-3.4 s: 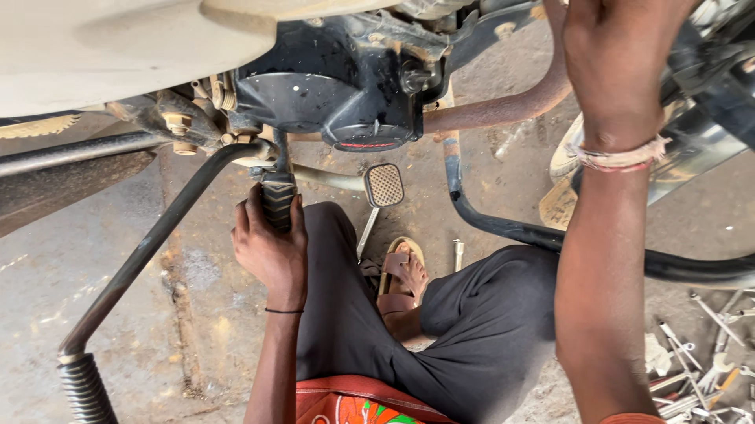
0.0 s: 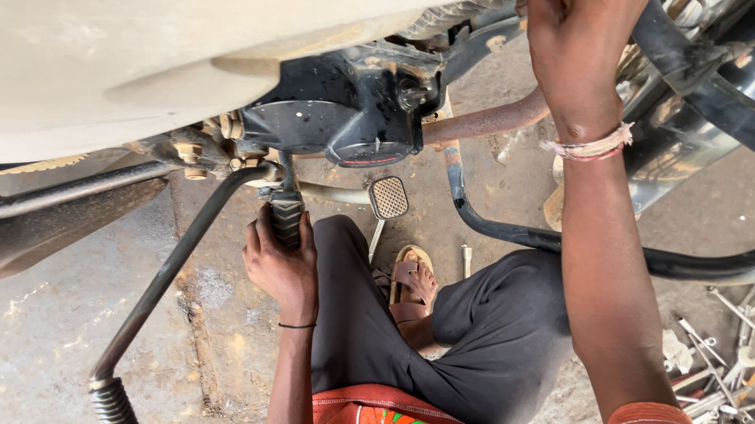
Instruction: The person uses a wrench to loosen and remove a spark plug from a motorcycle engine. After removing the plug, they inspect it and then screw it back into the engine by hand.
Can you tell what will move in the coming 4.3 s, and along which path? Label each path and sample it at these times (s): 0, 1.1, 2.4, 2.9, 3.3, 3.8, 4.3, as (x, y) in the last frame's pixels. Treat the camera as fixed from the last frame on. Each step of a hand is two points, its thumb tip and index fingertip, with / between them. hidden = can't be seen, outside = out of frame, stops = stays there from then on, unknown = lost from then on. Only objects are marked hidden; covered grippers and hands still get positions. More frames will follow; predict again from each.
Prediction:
left hand: (304, 214)/(265, 204) (303, 215)/(264, 205) (310, 200)/(268, 189) (308, 210)/(272, 204) (304, 210)/(266, 199) (306, 212)/(268, 198) (304, 210)/(263, 196)
right hand: outside/(548, 1) outside/(553, 16) unknown

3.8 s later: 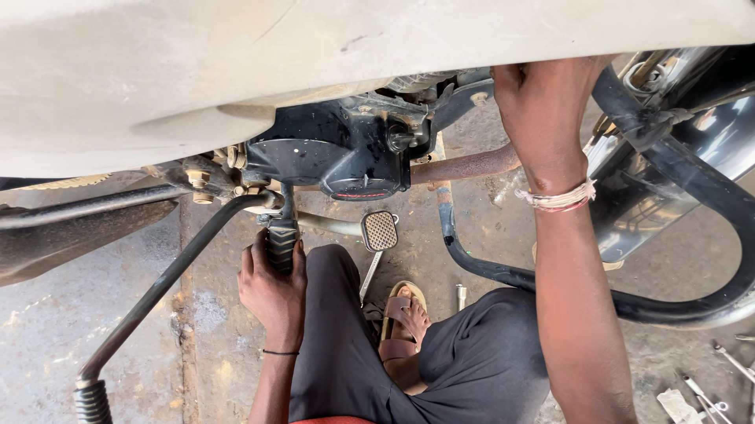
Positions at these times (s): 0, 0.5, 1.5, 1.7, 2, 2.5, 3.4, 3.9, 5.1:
right hand: (508, 60)/(509, 51) (535, 72)/(526, 35) (525, 70)/(528, 56) (521, 66)/(533, 33) (517, 56)/(524, 12) (503, 64)/(530, 10) (506, 64)/(519, 38) (514, 64)/(512, 52) (510, 58)/(513, 45)

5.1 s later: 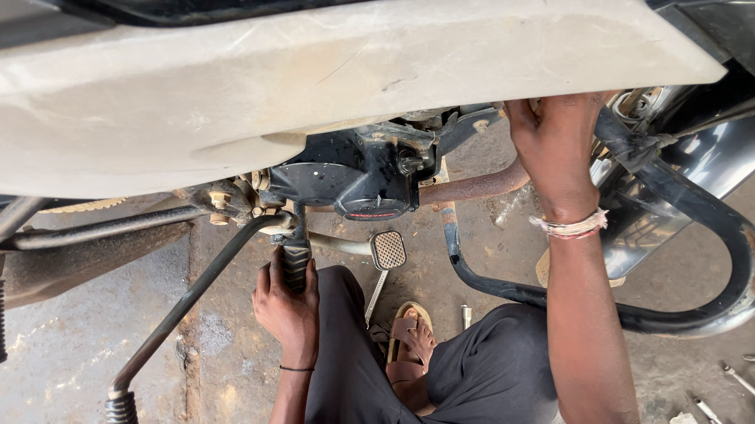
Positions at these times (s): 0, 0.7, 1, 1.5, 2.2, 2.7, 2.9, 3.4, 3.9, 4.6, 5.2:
spark plug: hidden hidden hidden hidden hidden hidden hidden hidden hidden (474, 52) (490, 70)
left hand: (309, 263)/(279, 247) (311, 275)/(272, 246) (310, 275)/(271, 243) (307, 280)/(281, 232) (505, 107)/(517, 75) (468, 50)/(501, 19) (460, 38)/(491, 23) (454, 25)/(468, 9) (475, 53)/(493, 12) (471, 69)/(484, 27) (486, 88)/(477, 69)
right hand: (508, 90)/(511, 79) (512, 78)/(522, 52) (506, 68)/(511, 56) (490, 57)/(510, 31) (506, 47)/(515, 34) outside outside (633, 71)/(636, 60) (502, 114)/(497, 111) (468, 125)/(461, 125) (471, 127)/(467, 126)

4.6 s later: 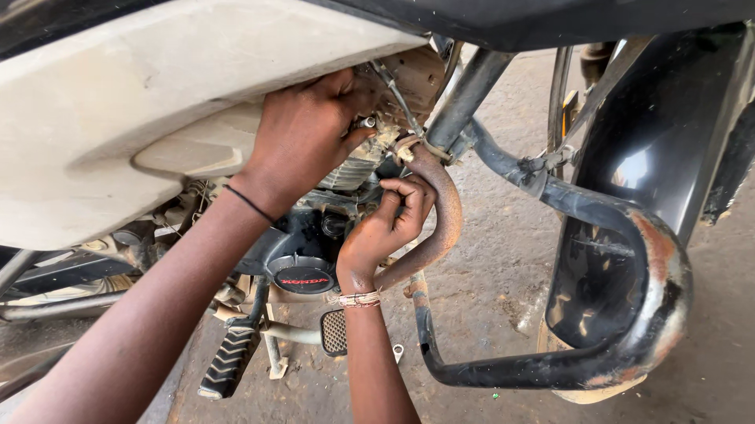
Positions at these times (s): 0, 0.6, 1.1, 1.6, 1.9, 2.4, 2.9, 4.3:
spark plug: (367, 121) (361, 122) (379, 175) (431, 209) (417, 210) (369, 194) outside outside
left hand: (370, 135)/(368, 101) (363, 137)/(349, 122) (348, 159)/(360, 159) (381, 197)/(400, 202) (378, 214)/(391, 228) (367, 231)/(370, 220) outside outside
right hand: (392, 189)/(382, 188) (393, 189)/(384, 187) (413, 203)/(410, 193) (455, 224)/(451, 186) (439, 222)/(424, 192) (470, 215)/(455, 211) (491, 228)/(473, 197) (453, 208)/(441, 186)

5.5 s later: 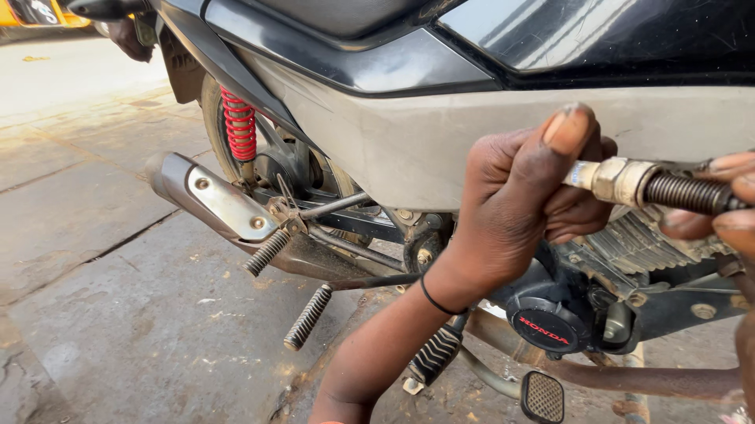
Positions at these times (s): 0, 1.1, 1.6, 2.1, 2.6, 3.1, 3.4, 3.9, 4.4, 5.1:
spark plug: (631, 183) (611, 278) (623, 306) (637, 342) (655, 387) (649, 377) (651, 353) (362, 89) (375, 89) (363, 85)
left hand: (560, 120)/(576, 201) (572, 262)/(541, 242) (574, 316)/(548, 321) (564, 304)/(576, 336) (620, 327)/(589, 332) (598, 314)/(587, 323) (560, 290)/(562, 277) (368, 127)/(374, 90) (375, 125)/(393, 87) (368, 122)/(382, 87)
right hand: (701, 178)/(664, 173) outside/(740, 274) outside outside outside outside (727, 289)/(706, 317) (736, 293)/(699, 315) (734, 298)/(696, 333) (742, 296)/(700, 351)

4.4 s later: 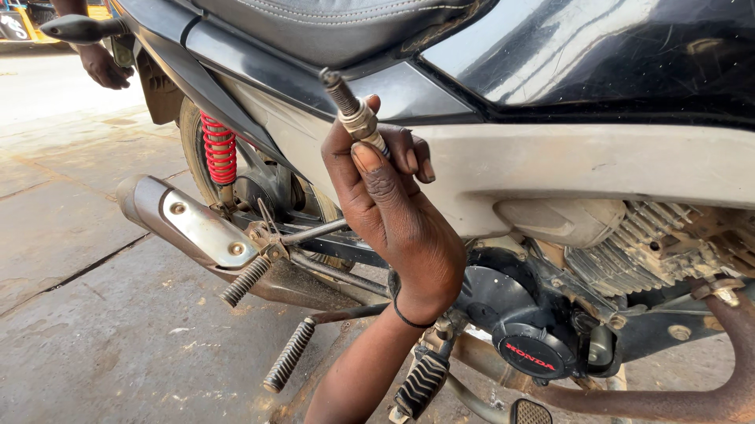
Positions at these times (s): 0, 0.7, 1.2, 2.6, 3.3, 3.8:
spark plug: (359, 120) (347, 116) (353, 108) (572, 136) (488, 88) hidden
left hand: (358, 156)/(376, 117) (351, 153)/(365, 118) (372, 139)/(351, 119) (573, 160)/(550, 121) (495, 120)/(461, 102) (485, 125)/(493, 141)
right hand: (701, 316)/(670, 352) (709, 314)/(674, 369) (711, 311)/(673, 376) (729, 214)/(726, 222) (721, 206)/(719, 218) outside

